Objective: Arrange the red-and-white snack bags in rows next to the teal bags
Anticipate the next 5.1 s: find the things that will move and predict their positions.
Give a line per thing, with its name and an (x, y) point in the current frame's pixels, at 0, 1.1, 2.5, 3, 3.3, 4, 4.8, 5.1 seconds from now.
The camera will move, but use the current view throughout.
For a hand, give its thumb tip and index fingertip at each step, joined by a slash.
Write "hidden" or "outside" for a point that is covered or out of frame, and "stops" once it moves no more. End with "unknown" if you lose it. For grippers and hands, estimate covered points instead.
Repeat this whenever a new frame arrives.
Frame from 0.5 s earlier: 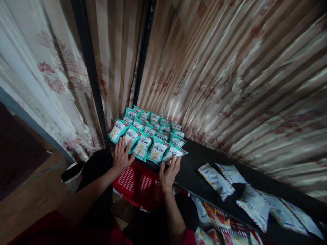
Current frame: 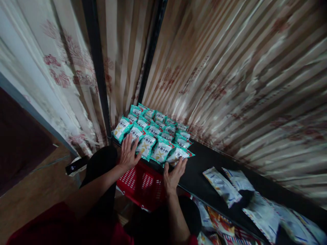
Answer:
left hand: (140, 152)/(138, 138) (144, 150)/(141, 137) (146, 154)/(146, 142) (147, 155)/(148, 143) (154, 160)/(155, 147) (162, 164)/(167, 154) (172, 173)/(179, 164) (173, 171)/(180, 162)
right hand: (167, 163)/(182, 157) (167, 160)/(186, 157) (167, 160)/(184, 156) (167, 161)/(184, 158) (170, 163)/(186, 159) (171, 164)/(184, 159) (187, 163)/(186, 156) (189, 160)/(186, 153)

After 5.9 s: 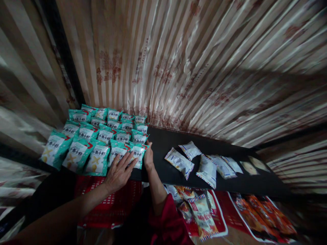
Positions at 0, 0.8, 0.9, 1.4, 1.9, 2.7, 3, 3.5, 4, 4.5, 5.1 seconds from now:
left hand: (132, 170)/(138, 160) (132, 175)/(139, 165) (132, 174)/(138, 164) (125, 180)/(128, 167) (122, 188)/(125, 173) (115, 193)/(122, 179) (116, 194)/(122, 180) (119, 191)/(125, 178) (122, 190)/(130, 177) (131, 187)/(137, 174) (138, 195)/(144, 182)
right hand: (152, 143)/(146, 138) (151, 140)/(145, 136) (151, 140)/(145, 136) (151, 160)/(148, 151) (144, 170)/(147, 159) (133, 177)/(135, 164) (136, 173)/(143, 162) (138, 168)/(138, 158) (135, 168)/(138, 158) (144, 160)/(141, 151) (180, 163)/(187, 156)

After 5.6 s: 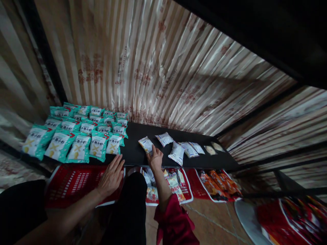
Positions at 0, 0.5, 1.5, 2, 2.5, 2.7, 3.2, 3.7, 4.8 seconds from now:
red-and-white snack bag with striped edges: (148, 146) (142, 151) (143, 163) (163, 183) (172, 205) (181, 216) (195, 208) (181, 194) (161, 174)
left hand: (121, 171)/(125, 161) (136, 164)/(134, 157) (144, 171)/(141, 166) unknown
right hand: (149, 153)/(153, 146) (143, 158)/(148, 150) (155, 172)/(153, 164) (173, 186)/(162, 182) (185, 210)/(171, 201) (201, 232)/(183, 215) (212, 223)/(200, 209) (195, 209)/(185, 198) (170, 181)/(164, 175)

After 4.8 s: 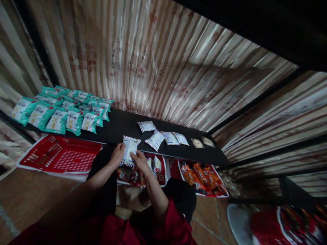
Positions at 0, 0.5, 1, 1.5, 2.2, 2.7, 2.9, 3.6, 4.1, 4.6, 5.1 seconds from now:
red-and-white snack bag with striped edges: (129, 150) (127, 145) (129, 147) (129, 146) (125, 137) (125, 134) (125, 134) (126, 139) (123, 140) (123, 134) (125, 131)
left hand: (123, 144)/(125, 145) (121, 138)/(122, 142) (124, 139)/(124, 144) (123, 138)/(124, 143) (120, 130)/(121, 136) (120, 127)/(121, 133) (120, 126)/(121, 132) (121, 131)/(121, 133) (117, 130)/(117, 133) (118, 127)/(118, 129) (121, 125)/(121, 127)
right hand: (130, 152)/(130, 150) (128, 147)/(129, 144) (132, 145)/(129, 146) (132, 141)/(130, 147) (128, 132)/(126, 137) (127, 128)/(126, 134) (127, 128)/(126, 134) (129, 134)/(127, 140) (126, 134)/(126, 140) (126, 128)/(125, 134) (129, 126)/(129, 128)

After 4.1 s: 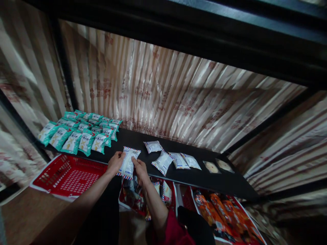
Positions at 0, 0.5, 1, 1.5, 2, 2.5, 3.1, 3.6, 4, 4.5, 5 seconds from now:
red-and-white snack bag with striped edges: (128, 162) (129, 155) (131, 152) (132, 153) (134, 156) (137, 156) (136, 157) (133, 157) (130, 160) (127, 160) (129, 154)
left hand: (123, 152)/(123, 154) (124, 148)/(124, 150) (127, 145)/(127, 147) (129, 146)/(130, 148) (128, 149)/(129, 153) (130, 151)/(133, 153) (137, 164)/(133, 153) (132, 153)/(132, 154) (131, 150)/(129, 160) (130, 149)/(127, 158) (129, 145)/(128, 150)
right hand: (132, 156)/(131, 162) (132, 150)/(131, 156) (134, 147)/(135, 149) (137, 149)/(145, 143) (136, 150)/(138, 149) (139, 149)/(141, 149) (138, 150)/(145, 148) (139, 149)/(145, 148) (136, 153)/(134, 155) (132, 157)/(129, 157) (133, 154)/(131, 155)

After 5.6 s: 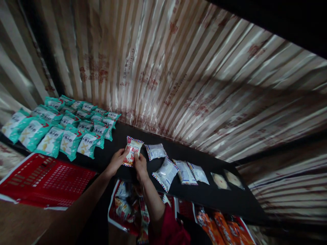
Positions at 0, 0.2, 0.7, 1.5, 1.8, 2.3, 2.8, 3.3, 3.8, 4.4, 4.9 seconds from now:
red-and-white snack bag with striped edges: (132, 151) (133, 147) (133, 137) (132, 127) (129, 125) (126, 124) (125, 124) stops
left hand: (130, 149)/(129, 152) (129, 147)/(129, 148) (130, 138)/(129, 139) (125, 131)/(123, 130) (123, 131)/(122, 129) stops
right hand: (135, 152)/(132, 154) (136, 147)/(133, 150) (135, 141)/(133, 141) (132, 132)/(132, 132) (129, 130)/(130, 130) (127, 129)/(127, 129) stops

